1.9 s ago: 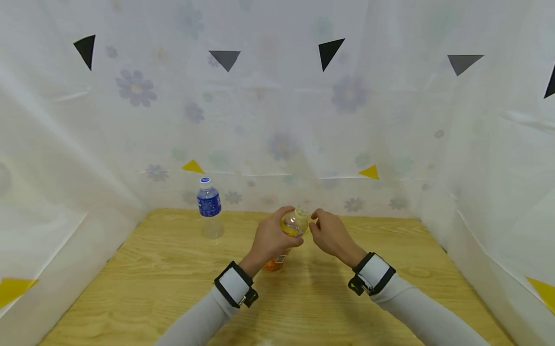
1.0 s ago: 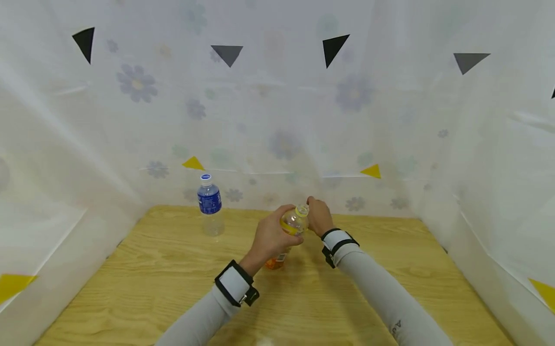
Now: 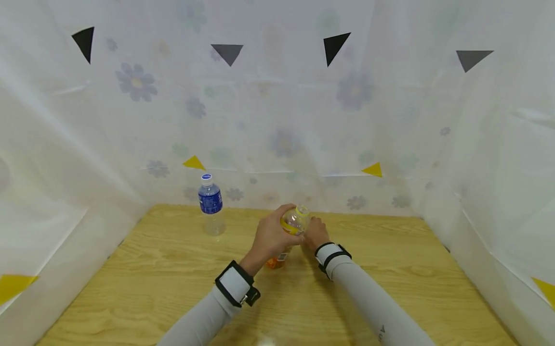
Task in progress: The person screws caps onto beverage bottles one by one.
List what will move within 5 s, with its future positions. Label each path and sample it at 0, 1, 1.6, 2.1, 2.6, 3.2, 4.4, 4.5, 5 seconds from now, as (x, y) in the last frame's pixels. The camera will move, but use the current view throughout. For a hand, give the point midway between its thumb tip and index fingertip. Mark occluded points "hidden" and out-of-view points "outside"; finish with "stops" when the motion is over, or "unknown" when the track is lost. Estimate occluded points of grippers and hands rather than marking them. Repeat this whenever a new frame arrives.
yellow bottle cap: hidden (309, 221) (312, 224) (312, 226) (314, 227) (309, 194) (304, 206) stops
right hand: (305, 227) (309, 221) (311, 222) (311, 225) (312, 228) (307, 195) (305, 208) stops

